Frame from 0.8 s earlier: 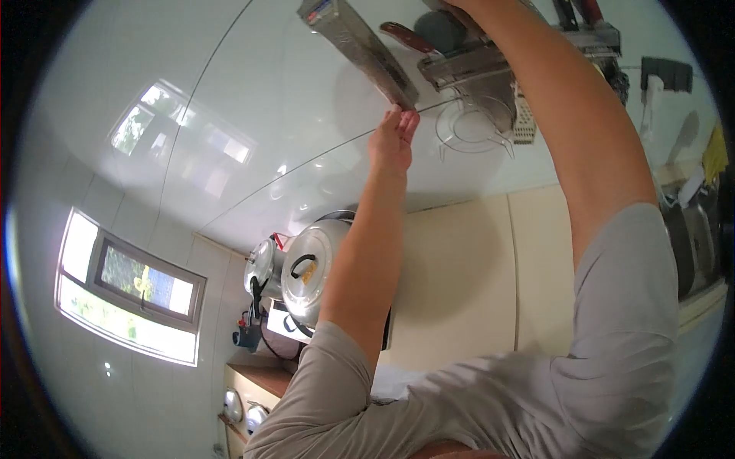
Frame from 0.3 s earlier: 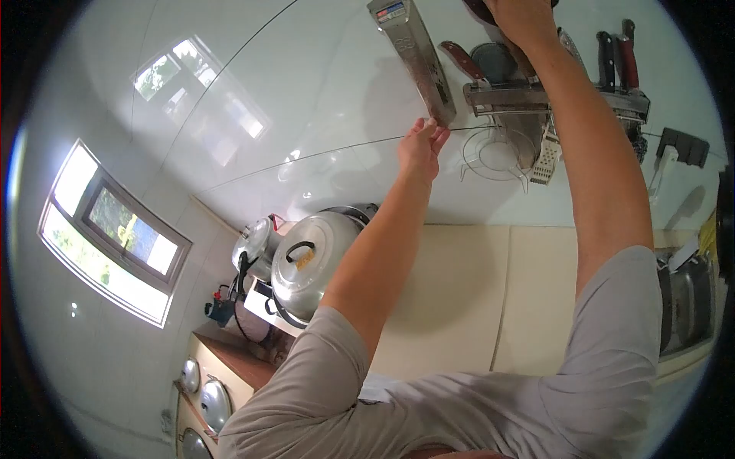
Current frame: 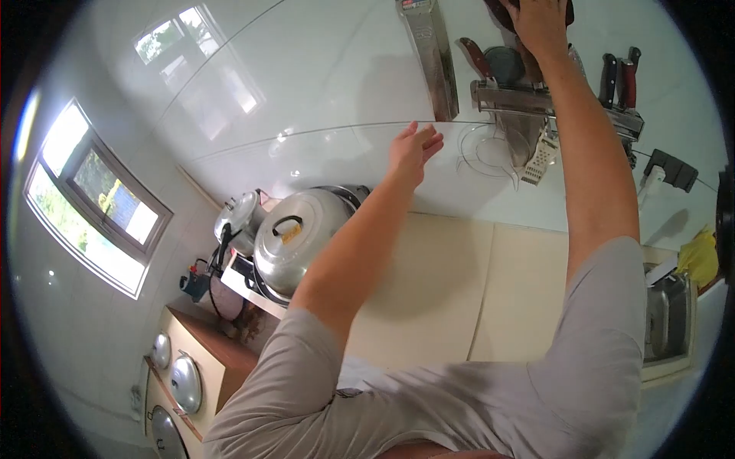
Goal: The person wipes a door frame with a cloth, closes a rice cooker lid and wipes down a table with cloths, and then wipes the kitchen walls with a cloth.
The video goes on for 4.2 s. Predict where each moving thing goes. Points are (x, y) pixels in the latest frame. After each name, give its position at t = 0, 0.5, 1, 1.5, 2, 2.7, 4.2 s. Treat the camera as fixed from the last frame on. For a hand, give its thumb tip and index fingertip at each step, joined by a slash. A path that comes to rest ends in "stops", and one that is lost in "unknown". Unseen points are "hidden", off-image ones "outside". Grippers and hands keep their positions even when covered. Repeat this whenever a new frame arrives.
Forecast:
dark brown cloth: (523, 14) outside (339, 9) (332, 48) (353, 315) outside hidden
left hand: (431, 128)/(414, 125) (330, 363)/(332, 349) (264, 419)/(261, 413) (289, 400)/(286, 391) (277, 370)/(281, 358) (344, 445)/(360, 441) outside
right hand: (505, 0)/outside outside (326, 3)/outside (331, 54)/(332, 38) (341, 293)/(349, 264) outside unknown

